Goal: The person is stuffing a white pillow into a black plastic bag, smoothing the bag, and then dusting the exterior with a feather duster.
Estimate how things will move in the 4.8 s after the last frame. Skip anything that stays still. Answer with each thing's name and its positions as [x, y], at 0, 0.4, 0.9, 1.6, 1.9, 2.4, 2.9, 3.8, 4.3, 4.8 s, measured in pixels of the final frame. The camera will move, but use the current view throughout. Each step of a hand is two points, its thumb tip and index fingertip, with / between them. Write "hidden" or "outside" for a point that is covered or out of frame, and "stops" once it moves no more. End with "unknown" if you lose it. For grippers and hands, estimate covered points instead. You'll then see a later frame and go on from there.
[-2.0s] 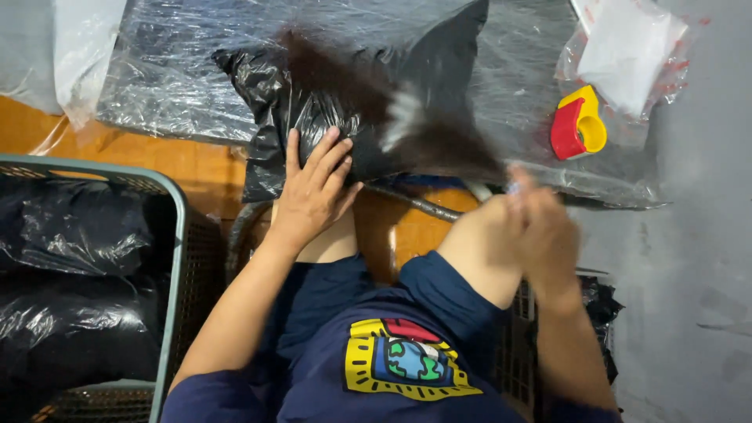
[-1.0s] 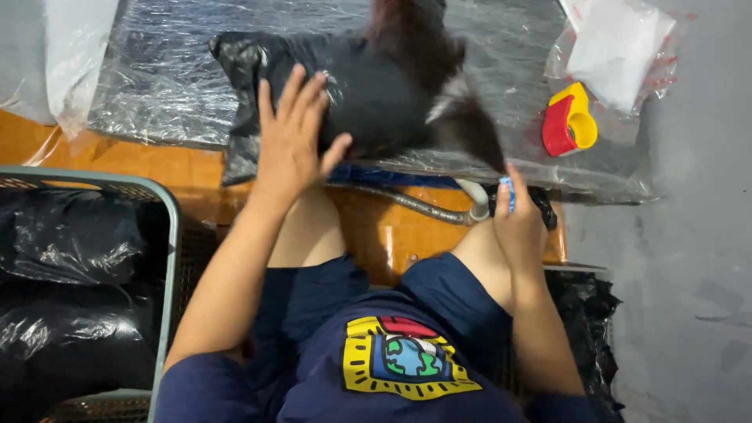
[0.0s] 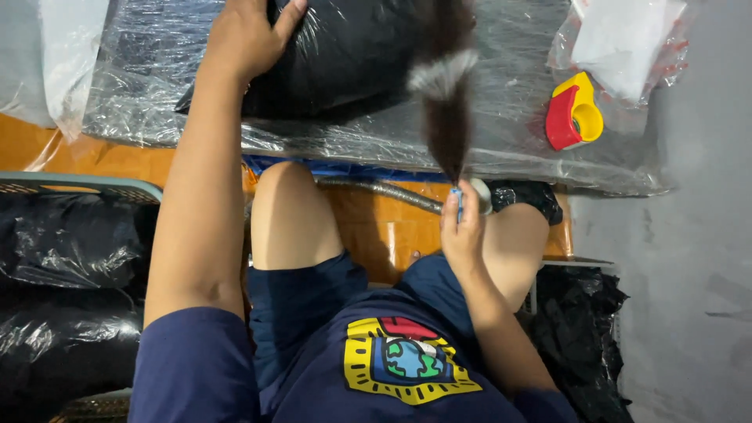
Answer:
pillow in black plastic bag: [335, 49] [336, 55] [342, 82] [363, 111] [353, 123] [330, 148] [342, 148] [354, 90] [320, 89] [255, 93]
brown feather duster with blue handle: [444, 88] [393, 123] [493, 121] [486, 75] [510, 56] [425, 85] [415, 100] [382, 121] [452, 76] [364, 109]
left hand: [296, 3]/outside [299, 10]/[279, 2] [330, 124]/[312, 77] [346, 119]/[301, 79] [314, 148]/[274, 119] [287, 175]/[258, 137] [293, 155]/[302, 139] [299, 103]/[275, 63] [256, 88]/[232, 68] [323, 38]/[358, 59]
right hand: [450, 200]/[456, 184] [420, 233]/[426, 213] [492, 236]/[495, 220] [549, 173]/[556, 154] [548, 161]/[539, 152] [475, 181]/[447, 177] [413, 217]/[413, 205] [444, 180]/[450, 173] [451, 175]/[457, 175] [418, 194]/[427, 185]

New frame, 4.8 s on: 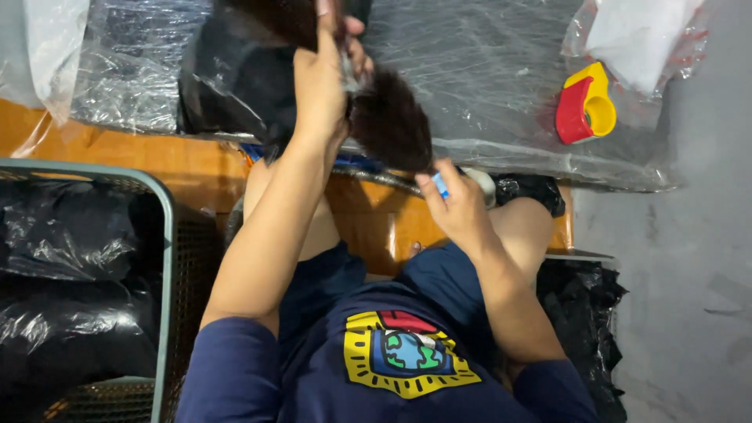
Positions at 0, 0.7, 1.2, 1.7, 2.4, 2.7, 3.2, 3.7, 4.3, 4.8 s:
pillow in black plastic bag: [259, 68] [259, 68] [259, 68] [285, 61] [332, 65] [330, 67] [299, 45] [295, 52] [280, 67] [280, 67]
brown feather duster with blue handle: [367, 89] [365, 88] [373, 74] [441, 45] [491, 31] [453, 47] [447, 62] [361, 107] [455, 77] [532, 90]
left hand: [323, 10]/[361, 35] [331, 8]/[362, 35] [342, 17]/[314, 9] [255, 51]/[222, 31] [380, 146]/[365, 110] [392, 161]/[380, 123] [274, 67]/[231, 34] [246, 56]/[206, 19] [328, 141]/[330, 136] [451, 208]/[458, 209]
right hand: [421, 180]/[430, 171] [416, 192]/[418, 176] [417, 174]/[411, 173] [440, 128]/[448, 95] [509, 115]/[512, 91] [488, 135]/[495, 115] [439, 165]/[451, 145] [412, 180]/[412, 160] [465, 164]/[449, 151] [487, 158]/[490, 139]

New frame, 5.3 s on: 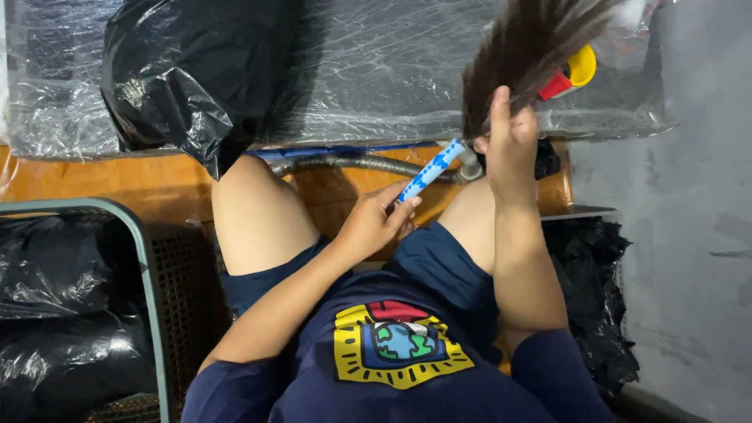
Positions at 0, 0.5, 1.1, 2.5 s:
pillow in black plastic bag: [197, 71] [197, 71] [197, 71] [224, 74]
brown feather duster with blue handle: [523, 56] [537, 54] [620, 15] [524, 120]
left hand: [422, 205]/[423, 185] [426, 207]/[435, 193] [433, 207]/[436, 185] [141, 72]/[181, 75]
right hand: [510, 92]/[488, 98] [508, 103]/[490, 109] [581, 87]/[598, 61] [337, 48]/[326, 47]

